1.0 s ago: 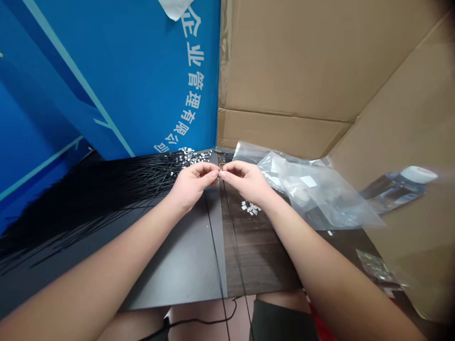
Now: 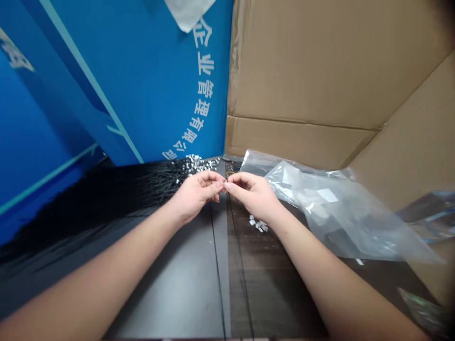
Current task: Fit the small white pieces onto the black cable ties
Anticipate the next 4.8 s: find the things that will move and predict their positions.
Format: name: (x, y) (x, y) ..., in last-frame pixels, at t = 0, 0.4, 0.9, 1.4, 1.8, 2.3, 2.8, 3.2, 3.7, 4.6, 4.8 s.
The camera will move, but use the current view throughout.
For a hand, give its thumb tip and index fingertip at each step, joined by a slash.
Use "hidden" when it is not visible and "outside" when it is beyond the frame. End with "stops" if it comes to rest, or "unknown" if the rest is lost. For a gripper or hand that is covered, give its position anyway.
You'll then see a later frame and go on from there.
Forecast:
black cable tie: (240, 260) (240, 257) (240, 290) (250, 285) (254, 284) (267, 262) (278, 272) (278, 274) (278, 273) (253, 263) (255, 266)
left hand: (229, 184)/(224, 182) (229, 180)/(224, 185) (228, 180)/(221, 185) (225, 183)/(218, 188) (226, 184)/(219, 188) (228, 184)/(223, 185) (228, 181)/(224, 185) (229, 182)/(224, 186) (229, 184)/(226, 189) (229, 185)/(224, 193) (230, 188)/(227, 193)
right hand: (223, 184)/(227, 187) (227, 180)/(229, 182) (222, 186)/(227, 189) (219, 192)/(222, 196) (220, 192)/(223, 195) (225, 190)/(226, 194) (225, 189)/(227, 192) (225, 188)/(227, 192) (226, 189)/(227, 192) (230, 184)/(225, 186) (232, 181)/(228, 183)

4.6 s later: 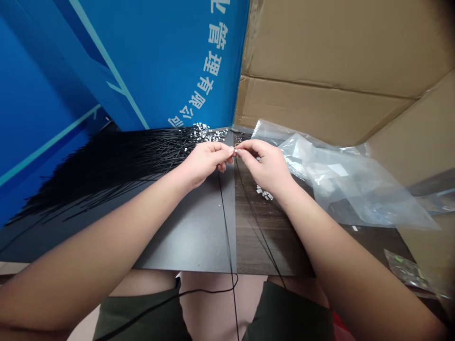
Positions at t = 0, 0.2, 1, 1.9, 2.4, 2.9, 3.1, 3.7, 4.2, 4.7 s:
black cable tie: (257, 224) (259, 225) (254, 238) (255, 238) (255, 237) (252, 238) stops

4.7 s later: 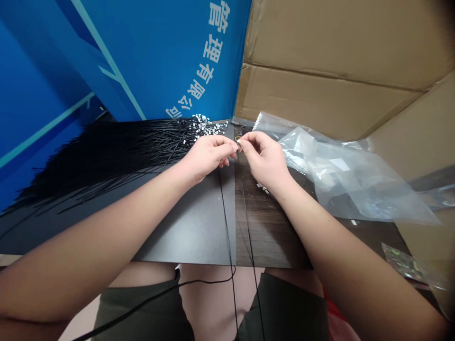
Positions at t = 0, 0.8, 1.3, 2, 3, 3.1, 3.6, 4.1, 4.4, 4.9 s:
black cable tie: (249, 233) (247, 234) (245, 235) (242, 236) (239, 236) (239, 236) (234, 236) stops

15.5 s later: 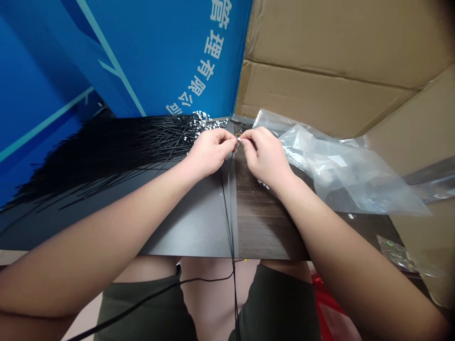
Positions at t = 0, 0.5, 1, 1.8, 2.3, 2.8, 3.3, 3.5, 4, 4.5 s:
black cable tie: (232, 231) (232, 231) (233, 231) (262, 222) (276, 223) (290, 220) (290, 217) (291, 220) (290, 219) (280, 220)
small white plastic piece: (237, 139) (237, 139) (237, 138) (231, 135) (230, 136) (231, 137) (222, 128) (229, 135) (232, 136) (234, 135)
left hand: (237, 143)/(235, 150) (238, 142)/(235, 151) (243, 138)/(234, 148) (233, 134)/(229, 140) (233, 138)/(230, 146) (235, 138)/(230, 146) (227, 129)/(222, 137) (232, 133)/(227, 139) (233, 132)/(231, 136) (233, 131)/(230, 135)
right hand: (243, 141)/(240, 146) (243, 141)/(240, 147) (241, 143)/(239, 147) (229, 146)/(232, 151) (234, 148)/(236, 151) (234, 146)/(237, 151) (236, 146)/(239, 149) (236, 145)/(238, 149) (236, 145)/(238, 149) (233, 140)/(238, 145)

